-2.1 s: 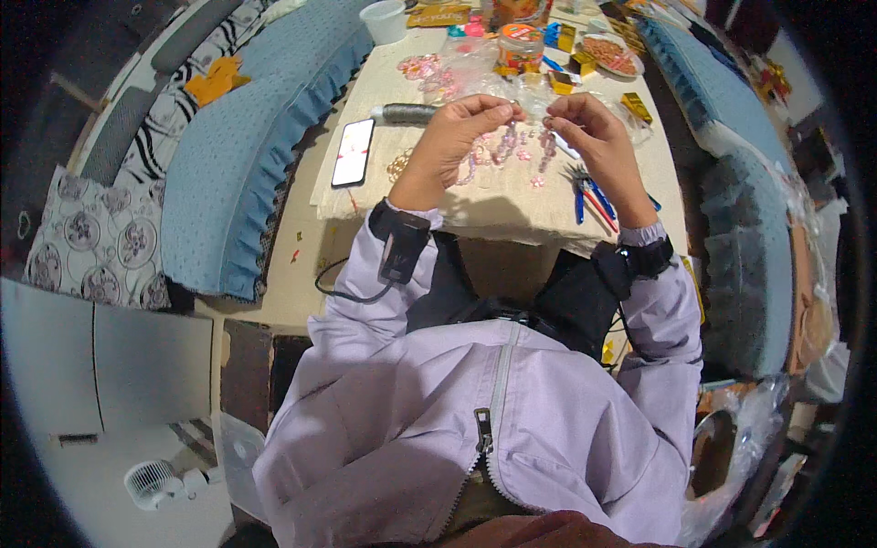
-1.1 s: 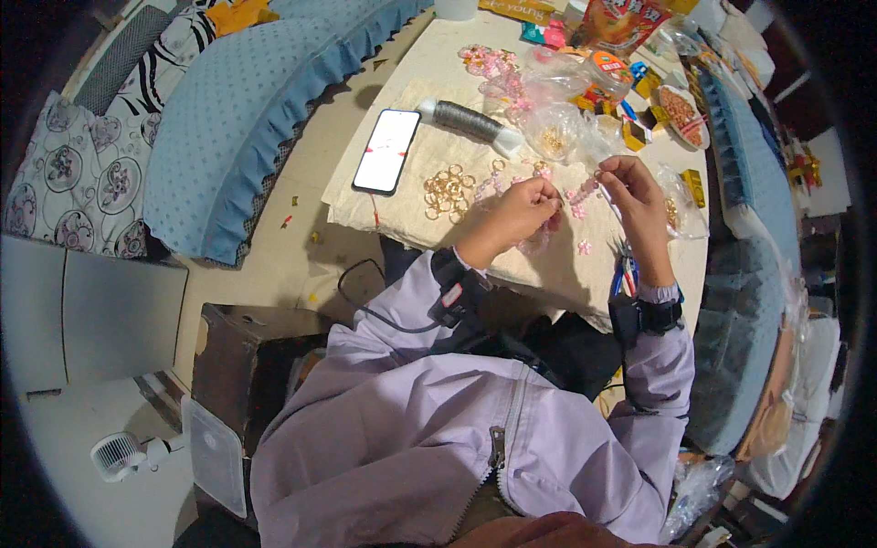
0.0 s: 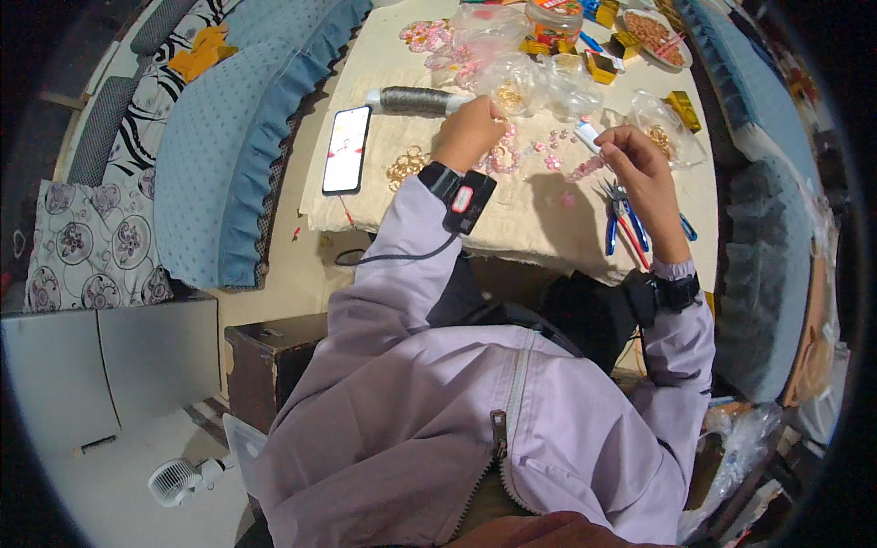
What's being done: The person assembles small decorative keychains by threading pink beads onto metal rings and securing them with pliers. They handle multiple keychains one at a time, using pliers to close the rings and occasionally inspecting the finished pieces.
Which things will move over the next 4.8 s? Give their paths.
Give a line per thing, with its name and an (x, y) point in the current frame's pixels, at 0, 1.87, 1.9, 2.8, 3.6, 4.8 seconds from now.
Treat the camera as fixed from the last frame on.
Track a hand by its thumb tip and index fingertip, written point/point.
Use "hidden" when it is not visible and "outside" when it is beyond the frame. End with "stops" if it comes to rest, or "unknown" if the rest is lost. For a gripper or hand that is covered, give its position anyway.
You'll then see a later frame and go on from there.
pink beaded keychain with gold ring: (588, 167) (605, 197) (606, 197) (596, 205) stops
pink beaded keychain with gold ring: (504, 151) (530, 148) (530, 149) (554, 177) (590, 205) (580, 191)
left hand: (504, 129)/(490, 119) (535, 119)/(523, 119) (537, 120)/(526, 120) (563, 137)/(550, 135) (523, 155)/(527, 150) (513, 122)/(510, 114)
right hand: (606, 145)/(600, 145) (617, 174)/(611, 168) (616, 175)/(610, 168) (588, 156)/(588, 141) (618, 172)/(622, 168) (614, 166)/(620, 158)

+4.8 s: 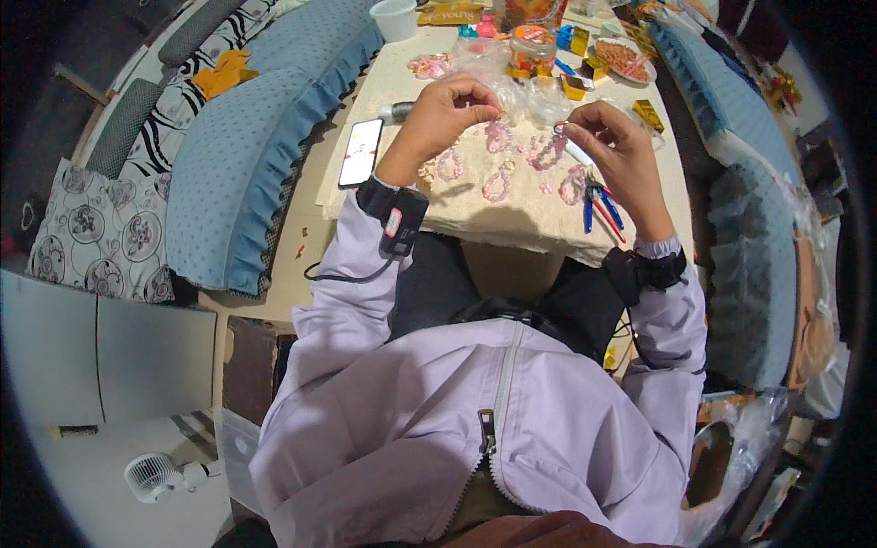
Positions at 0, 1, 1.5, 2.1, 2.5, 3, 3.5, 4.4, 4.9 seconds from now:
pink beaded keychain with gold ring: (545, 149) (550, 151) (564, 152) (573, 158) (564, 167) (559, 175) (556, 167) (563, 166) (564, 164)
pink beaded keychain with gold ring: (499, 138) (520, 122) (523, 130) (534, 141) (528, 164) (534, 176) (521, 161) (530, 157) (542, 162)
left hand: (496, 115)/(494, 110) (526, 87)/(533, 74) (522, 80)/(540, 71) (534, 96)/(553, 86) (538, 121)/(551, 113) (550, 149)/(557, 140) (537, 128)/(542, 121) (543, 121)/(539, 113) (556, 128)/(550, 121)
right hand: (569, 130)/(575, 127) (571, 117)/(575, 111) (586, 116)/(589, 113) (596, 122)/(598, 120) (588, 134)/(594, 132) (580, 140)/(582, 141) (576, 135)/(577, 134) (581, 132)/(583, 128) (587, 128)/(584, 123)

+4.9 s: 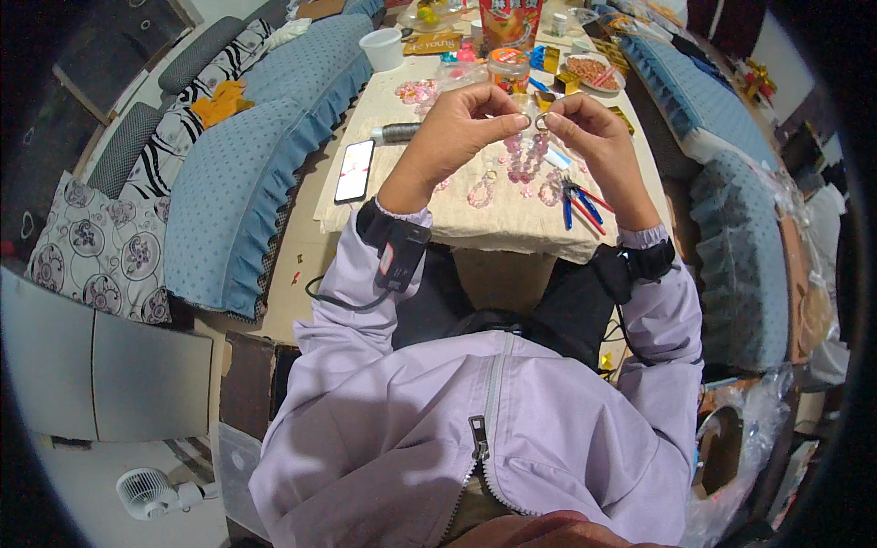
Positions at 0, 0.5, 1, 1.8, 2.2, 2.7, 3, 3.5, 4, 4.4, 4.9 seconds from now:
pink beaded keychain with gold ring: (534, 155) (534, 153) (533, 152) (532, 149) (533, 150) (531, 151) (525, 145) (519, 143) (521, 144) (519, 151) (522, 156)
pink beaded keychain with gold ring: (515, 155) (515, 152) (515, 151) (513, 148) (517, 150) (516, 151) (514, 144) (508, 143) (506, 144) (504, 150) (485, 162)
left hand: (524, 123)/(519, 120) (523, 115)/(519, 112) (523, 113)/(519, 108) (519, 105)/(518, 100) (529, 113)/(526, 109) (529, 111)/(527, 111) (523, 102)/(522, 101) (520, 102)/(520, 103) (515, 102)/(515, 102) (513, 105)/(513, 105) (486, 125)/(487, 127)
right hand: (550, 120)/(549, 119) (551, 116)/(551, 116) (551, 113)/(550, 113) (551, 108)/(549, 107) (547, 108)/(546, 107) (541, 110)/(539, 106) (535, 119)/(534, 103) (536, 122)/(534, 108) (543, 122)/(537, 107) (544, 122)/(536, 109) (545, 125)/(543, 125)

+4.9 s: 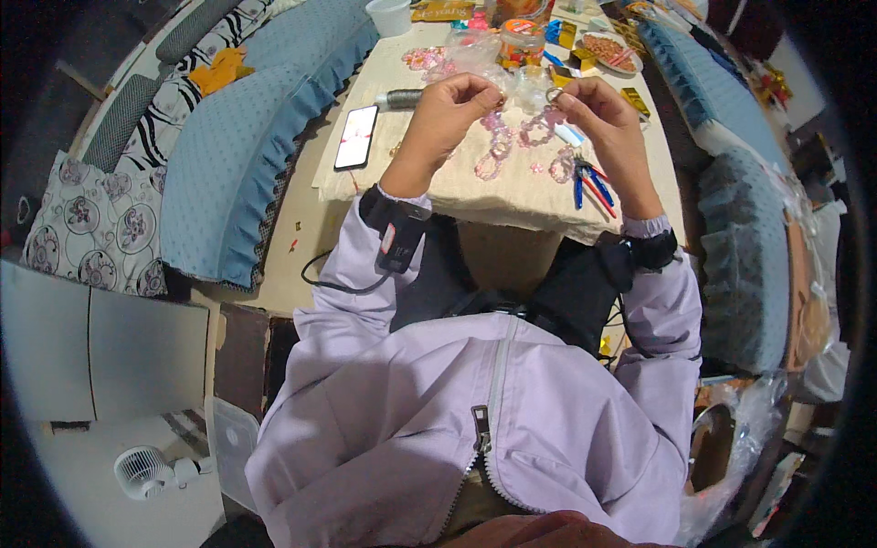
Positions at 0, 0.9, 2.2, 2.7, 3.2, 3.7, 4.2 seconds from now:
pink beaded keychain with gold ring: (562, 167) (562, 167) (562, 167) (562, 167) (562, 167) (564, 168) (550, 153)
pink beaded keychain with gold ring: (537, 129) (540, 151) (562, 142) (582, 152) (598, 149) (606, 151) (600, 155)
pink beaded keychain with gold ring: (496, 133) (491, 168) (514, 127) (512, 155) (513, 148) stops
left hand: (499, 94)/(500, 96) (479, 134)/(478, 138) (507, 108)/(502, 108) (512, 138)/(507, 139) (570, 153)/(568, 144) (562, 155)/(559, 154) (552, 145)/(548, 142)
right hand: (564, 99)/(561, 99) (557, 129)/(556, 132) (582, 117)/(581, 117) (605, 127)/(603, 126) (622, 132)/(620, 132) stops

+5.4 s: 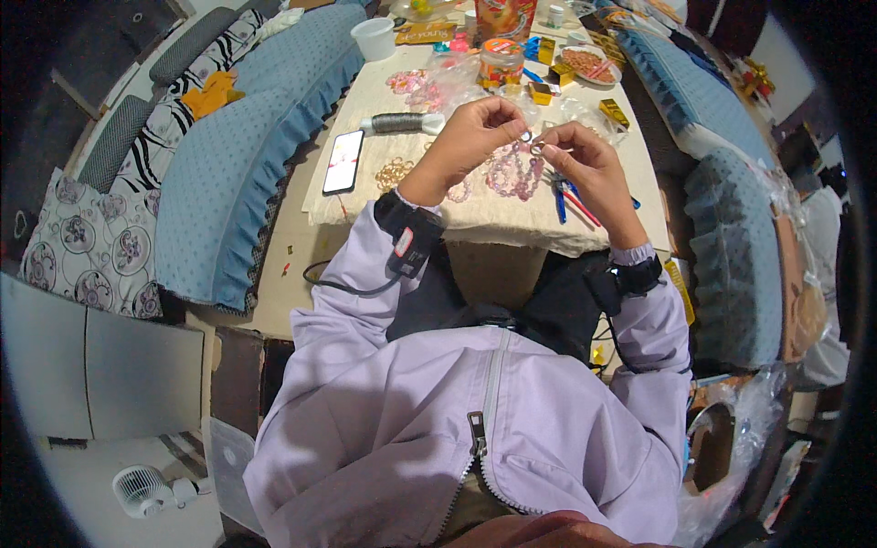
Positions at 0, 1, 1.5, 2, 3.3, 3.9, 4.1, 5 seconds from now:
pink beaded keychain with gold ring: (504, 170) (505, 138) (506, 139) (505, 144) (502, 154) (502, 159) (508, 155) (513, 148)
pink beaded keychain with gold ring: (530, 175) (544, 154) (542, 149) (541, 151) (526, 148) (528, 162) stops
pink beaded keychain with gold ring: (458, 189) (458, 189) (458, 189) (458, 189) (458, 189) (458, 189) (458, 189) (462, 139)
left hand: (527, 127)/(525, 126) (519, 108)/(517, 105) (518, 105)/(517, 101) (518, 106)/(517, 100) (519, 113)/(518, 108) (489, 132)/(486, 133) (469, 151)/(464, 150) (460, 117)/(459, 118)
right hand: (545, 149)/(545, 148) (563, 123)/(561, 121) (558, 119)/(556, 117) (555, 118)/(555, 115) (541, 120)/(542, 116) (541, 131)/(538, 127) (545, 132)/(543, 129) (544, 125)/(541, 123)

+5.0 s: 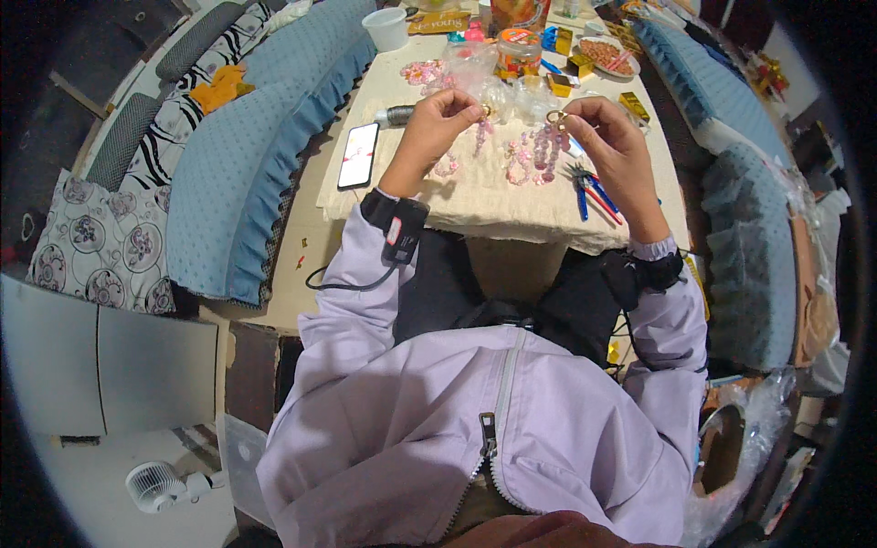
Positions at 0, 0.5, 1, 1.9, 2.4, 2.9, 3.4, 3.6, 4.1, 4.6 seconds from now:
pink beaded keychain with gold ring: (543, 148) (544, 145) (548, 147) (534, 165) (535, 165) (542, 162) (556, 155) (564, 147) (558, 144) (547, 155)
pink beaded keychain with gold ring: (554, 153) (554, 152) (558, 154) (547, 173) (551, 174) (558, 167) (569, 161) (577, 153) (571, 150) (560, 161)
pink beaded keychain with gold ring: (482, 133) (501, 132) (506, 135) (517, 162) (528, 155) (531, 158) (524, 139) (524, 132) (528, 139) (523, 150)
left hand: (480, 110)/(479, 111) (503, 93)/(499, 91) (509, 93)/(506, 87) (538, 108)/(540, 103) (539, 108)/(544, 104) (546, 110)/(549, 100) (526, 93)/(521, 87) (526, 88)/(520, 81) (532, 90)/(528, 82) (526, 104)/(522, 98)
right hand: (569, 121)/(565, 119) (573, 115)/(570, 113) (576, 118)/(572, 114) (566, 130)/(557, 123) (572, 127)/(560, 122) (575, 124)/(560, 115) (586, 119)/(573, 110) (588, 118)/(576, 110) (585, 115)/(581, 111) (575, 128)/(575, 127)

